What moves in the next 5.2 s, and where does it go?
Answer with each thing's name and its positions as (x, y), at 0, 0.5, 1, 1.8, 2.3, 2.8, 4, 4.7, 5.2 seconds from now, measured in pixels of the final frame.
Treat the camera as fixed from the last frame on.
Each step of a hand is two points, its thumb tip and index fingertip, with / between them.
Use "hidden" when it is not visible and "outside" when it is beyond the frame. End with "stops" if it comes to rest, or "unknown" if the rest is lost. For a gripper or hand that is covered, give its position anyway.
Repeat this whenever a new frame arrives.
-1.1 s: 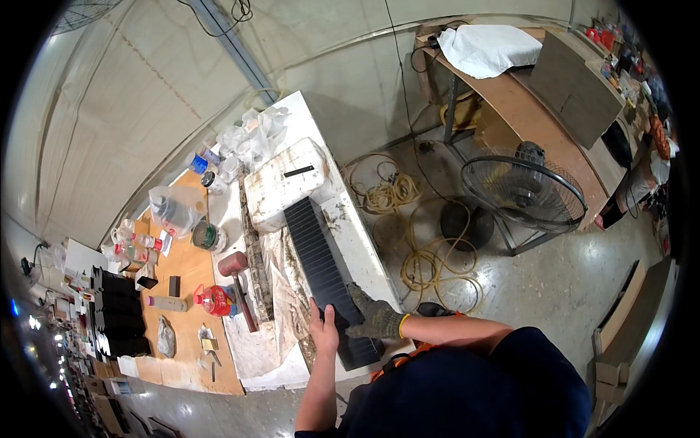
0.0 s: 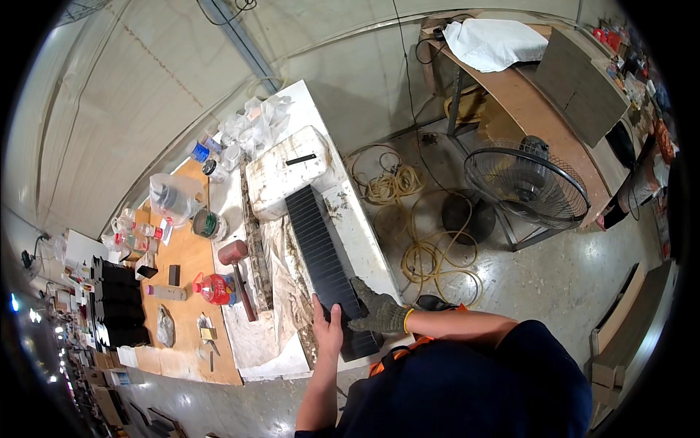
left hand: (337, 305)/(312, 294) (337, 305)/(313, 294) (347, 316)/(319, 305) (374, 365)/(319, 327) (373, 357)/(326, 323) stops
right hand: (351, 327)/(356, 279) (352, 329)/(356, 279) (360, 338)/(362, 292) (387, 356)/(376, 308) (379, 350)/(373, 314) (378, 349)/(373, 315) (389, 351)/(377, 321) (391, 349)/(392, 341) (390, 350)/(390, 342)

